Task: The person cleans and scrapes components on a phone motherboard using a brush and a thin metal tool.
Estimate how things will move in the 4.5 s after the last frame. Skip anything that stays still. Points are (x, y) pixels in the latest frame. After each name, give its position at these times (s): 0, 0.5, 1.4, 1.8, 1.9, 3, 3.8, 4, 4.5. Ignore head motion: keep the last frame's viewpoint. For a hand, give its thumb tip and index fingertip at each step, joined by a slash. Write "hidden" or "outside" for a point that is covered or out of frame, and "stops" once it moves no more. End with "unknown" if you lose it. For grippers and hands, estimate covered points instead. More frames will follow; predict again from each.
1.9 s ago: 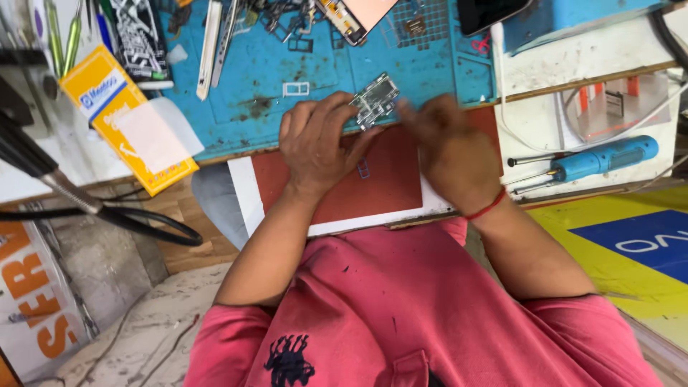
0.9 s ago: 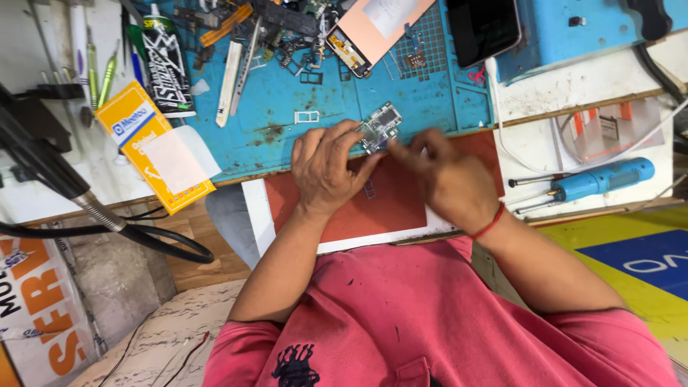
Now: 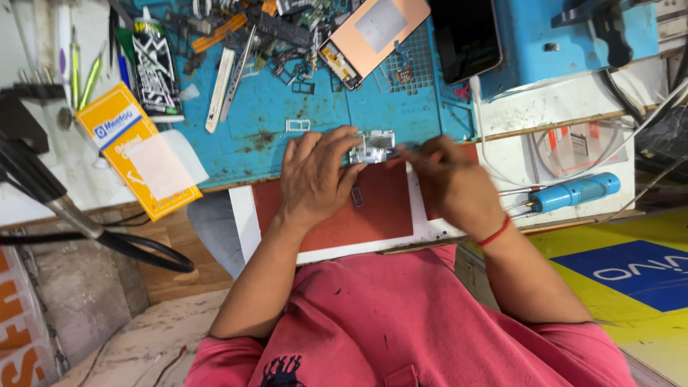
small purple-handled brush: (390, 154) (392, 144) (390, 134) (375, 147) (397, 136) (367, 162) (390, 140) (385, 147) (373, 121)
left hand: (364, 164)/(355, 140) (358, 162)/(348, 148) (360, 164)/(350, 166) (362, 163)/(353, 163) (363, 165)/(353, 166) (363, 168)/(348, 135) (368, 161)/(354, 146) (365, 158)/(350, 149) (363, 159)/(348, 148)
right hand: (425, 174)/(398, 155) (423, 159)/(396, 145) (424, 144)/(395, 128) (412, 160)/(387, 148) (422, 156)/(401, 140) (404, 190)/(381, 164) (411, 174)/(394, 145) (407, 180)/(392, 149) (404, 166)/(390, 137)

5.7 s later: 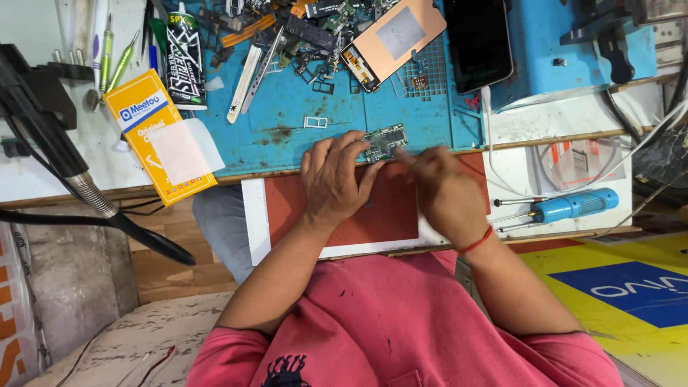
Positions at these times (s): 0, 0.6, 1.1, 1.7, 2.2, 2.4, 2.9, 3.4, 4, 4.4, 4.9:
phone motherboard: (385, 143) (387, 145) (388, 143) (410, 137) (415, 131) (413, 134) (413, 135) (412, 134) (421, 130) (423, 135) (419, 136)
small purple-handled brush: (391, 149) (398, 155) (394, 156) (419, 146) (421, 143) (430, 137) (439, 130) (435, 130) (416, 138) (423, 147) (424, 148)
left hand: (378, 162)/(365, 142) (381, 163)/(366, 138) (383, 162)/(367, 139) (406, 156)/(398, 117) (396, 161)/(397, 145) (396, 166)/(397, 151) (398, 170)/(396, 152) (400, 165)/(397, 151) (402, 164)/(406, 149) (408, 164)/(409, 144) (411, 158)/(399, 127)
right hand: (416, 181)/(397, 156) (422, 176)/(406, 150) (423, 181)/(406, 156) (443, 185)/(431, 153) (452, 176)/(437, 142) (448, 170)/(437, 140) (455, 170)/(441, 140) (452, 177)/(437, 145) (445, 171)/(430, 140) (448, 179)/(439, 143) (450, 181)/(439, 147)

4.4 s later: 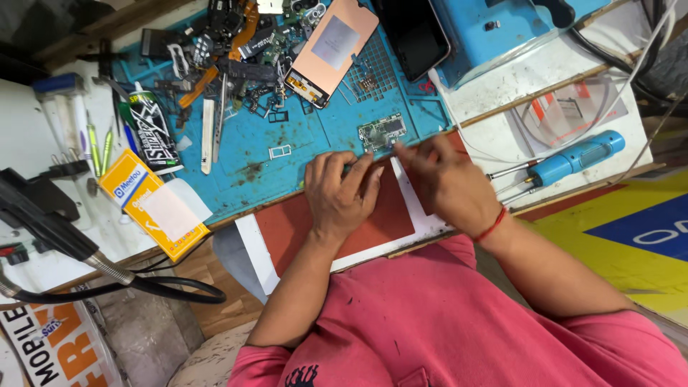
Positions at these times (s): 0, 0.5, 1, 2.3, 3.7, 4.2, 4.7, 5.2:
small purple-handled brush: (388, 143) (390, 144) (385, 145) (399, 134) (361, 147) (373, 151) (391, 139) (388, 132)
left hand: (377, 165)/(370, 147) (380, 158)/(357, 131) (381, 153)/(356, 129) (374, 153)/(349, 132) (368, 153)/(344, 129) (371, 154)/(346, 131) stops
right hand: (425, 167)/(402, 135) (427, 169)/(404, 139) (420, 174)/(396, 142) (432, 162)/(405, 135) (407, 167)/(377, 143) (414, 169)/(385, 147) (428, 167)/(400, 143) (417, 171)/(393, 140)

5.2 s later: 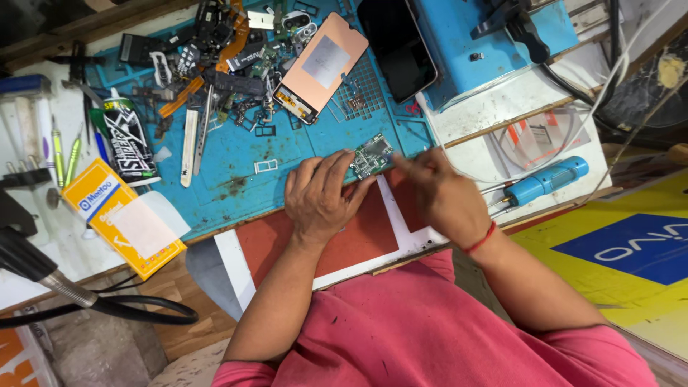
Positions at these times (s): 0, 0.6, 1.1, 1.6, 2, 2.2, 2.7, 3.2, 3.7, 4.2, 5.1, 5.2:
phone motherboard: (371, 156) (372, 157) (374, 156) (370, 156) (367, 159) (366, 152) (368, 156) (370, 142) (363, 149) (367, 146) stops
small purple-handled brush: (387, 154) (382, 140) (393, 151) (388, 150) (396, 155) (370, 166) (359, 185) (392, 136) (385, 136) (387, 138) (371, 153) (385, 137)
left hand: (372, 173)/(352, 150) (373, 174)/(353, 151) (369, 176)/(349, 154) (368, 171)/(349, 152) (366, 172)/(344, 156) (366, 171)/(347, 153) (363, 175)/(347, 153) (379, 169)/(349, 139) (363, 166)/(349, 140) (363, 166)/(345, 142) (365, 169)/(348, 135) (369, 169)/(351, 131)
right hand: (413, 192)/(392, 162) (416, 178)/(397, 149) (414, 186)/(396, 155) (423, 182)/(401, 153) (418, 178)/(401, 151) (405, 188)/(384, 162) (397, 203)/(371, 181) (409, 172)/(398, 141) (394, 175)/(383, 143) (402, 172)/(384, 144) (405, 176)/(384, 151) (408, 176)/(389, 151)

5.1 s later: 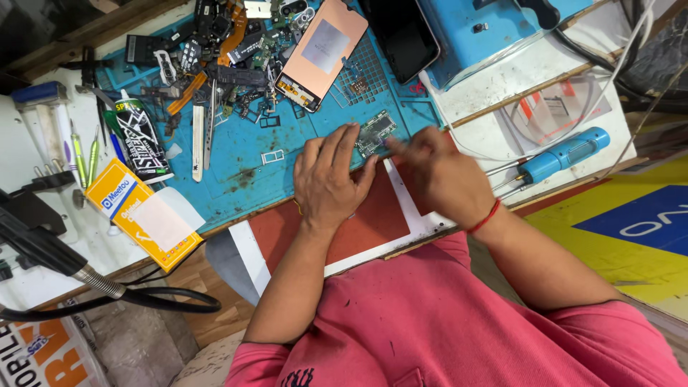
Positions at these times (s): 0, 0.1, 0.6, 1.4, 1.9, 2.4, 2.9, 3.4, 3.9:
phone motherboard: (374, 133) (376, 133) (369, 133) (370, 148) (368, 142) (367, 145) (367, 147) (361, 152) (359, 152)
small purple-handled brush: (380, 140) (393, 122) (391, 127) (404, 143) (371, 143) (386, 152) (375, 161) (388, 142) (376, 151)
left hand: (374, 156)/(355, 122) (378, 155)/(357, 118) (365, 157)/(358, 97) (356, 167)/(350, 157) (355, 161)/(348, 153) (353, 164)/(347, 157) (358, 173)/(349, 138) (366, 174)/(349, 138) (368, 173)/(348, 141)
right hand: (415, 161)/(393, 137) (418, 162)/(397, 136) (433, 148)/(400, 129) (447, 157)/(413, 137) (432, 161)/(396, 140) (438, 161)/(397, 148) (424, 191)/(389, 164) (413, 178)/(393, 145) (402, 182)/(382, 153)

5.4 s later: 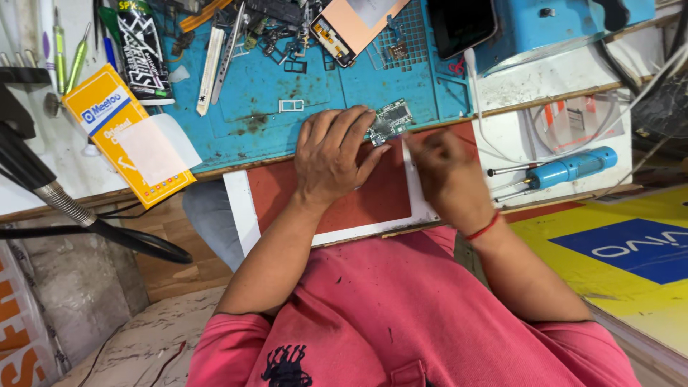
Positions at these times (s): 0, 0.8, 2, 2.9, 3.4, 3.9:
small purple-handled brush: (396, 131) (390, 135) (406, 130) (406, 122) (397, 117) (395, 139)
right hand: (424, 162)/(404, 135) (420, 163)/(400, 140) (429, 160)/(412, 131) (425, 151)/(413, 121) (430, 157)/(413, 122) (425, 158)/(401, 133)

